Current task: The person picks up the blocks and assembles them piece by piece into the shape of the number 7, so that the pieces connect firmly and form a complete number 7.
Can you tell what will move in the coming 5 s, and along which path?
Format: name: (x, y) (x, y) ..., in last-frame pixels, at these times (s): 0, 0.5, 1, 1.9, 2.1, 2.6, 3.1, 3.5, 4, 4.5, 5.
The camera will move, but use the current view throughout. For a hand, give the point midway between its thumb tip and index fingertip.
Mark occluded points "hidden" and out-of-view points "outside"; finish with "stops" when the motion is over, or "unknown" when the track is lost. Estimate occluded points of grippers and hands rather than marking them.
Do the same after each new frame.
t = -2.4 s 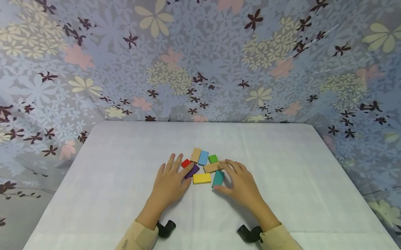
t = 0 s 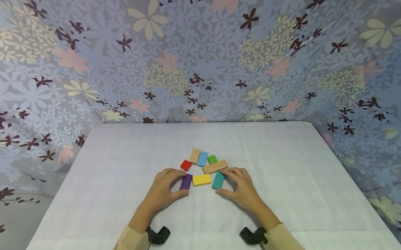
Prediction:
teal block: (219, 181) (218, 181) (218, 180) (224, 181) (226, 182) (226, 182) (226, 183) (226, 183) (227, 188) (228, 191) (228, 194)
right hand: (223, 180) (223, 180) (223, 180) (229, 182) (230, 182) (230, 182) (230, 183) (231, 184) (232, 189) (232, 192) (232, 195)

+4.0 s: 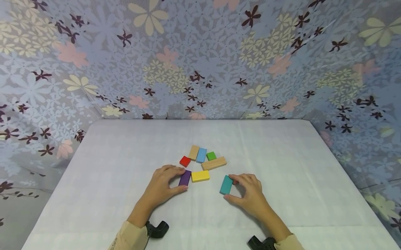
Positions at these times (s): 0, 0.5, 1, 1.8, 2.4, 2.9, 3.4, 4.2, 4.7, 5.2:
teal block: (226, 185) (226, 188) (227, 191) (226, 193) stops
purple block: (185, 178) (185, 179) (185, 179) (185, 179) (185, 179) (185, 181) (188, 178) (221, 166) (228, 169) (230, 174)
left hand: (192, 179) (192, 178) (192, 178) (192, 178) (192, 178) (193, 181) (196, 179) (229, 167) (236, 169) (237, 174)
right hand: (230, 186) (230, 188) (231, 191) (231, 193) (231, 195) (231, 195) (231, 196) (232, 198) stops

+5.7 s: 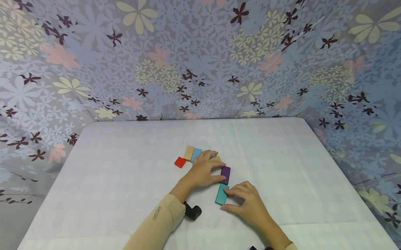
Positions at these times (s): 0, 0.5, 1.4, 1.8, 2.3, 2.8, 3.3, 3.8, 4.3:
teal block: (222, 194) (222, 194) (222, 194) (221, 194) (221, 195) (221, 196) (222, 201) (224, 209) (225, 213)
purple block: (225, 175) (225, 176) (225, 176) (225, 176) (224, 176) (225, 177) (226, 181) (228, 189) (230, 193)
left hand: (230, 171) (230, 172) (229, 175) (227, 173) (208, 155) (201, 151) stops
right hand: (227, 198) (227, 198) (227, 198) (228, 196) (229, 184) (228, 185) (229, 190) (231, 197) (233, 202)

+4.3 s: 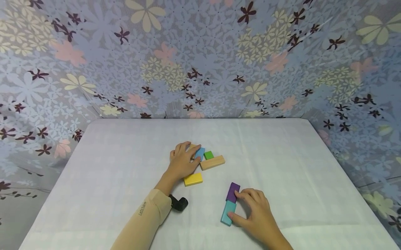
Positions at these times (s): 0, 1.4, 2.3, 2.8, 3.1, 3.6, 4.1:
light blue block: (200, 153) (200, 153) (199, 152) (203, 150) (212, 152) (227, 159) (232, 164)
left hand: (205, 151) (206, 150) (206, 151) (210, 148) (219, 151) (234, 159) (239, 163)

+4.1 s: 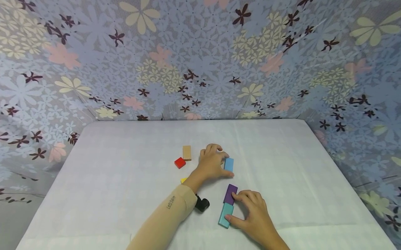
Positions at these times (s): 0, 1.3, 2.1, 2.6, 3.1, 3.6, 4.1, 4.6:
light blue block: (229, 165) (235, 172) (235, 175) stops
left hand: (236, 165) (239, 169) (240, 172) (240, 175) (241, 175) (241, 175) (236, 170) (222, 163)

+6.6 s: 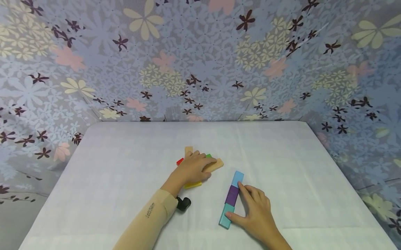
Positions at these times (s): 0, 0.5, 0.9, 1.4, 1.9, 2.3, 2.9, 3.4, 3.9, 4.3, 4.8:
long plain wooden block: (212, 167) (213, 169) (213, 169) (214, 170) (218, 161) (229, 155) (234, 155) (237, 157) (240, 160) stops
left hand: (219, 167) (222, 172) (221, 171) (222, 171) (226, 162) (236, 154) (243, 153) (244, 153) (247, 156) stops

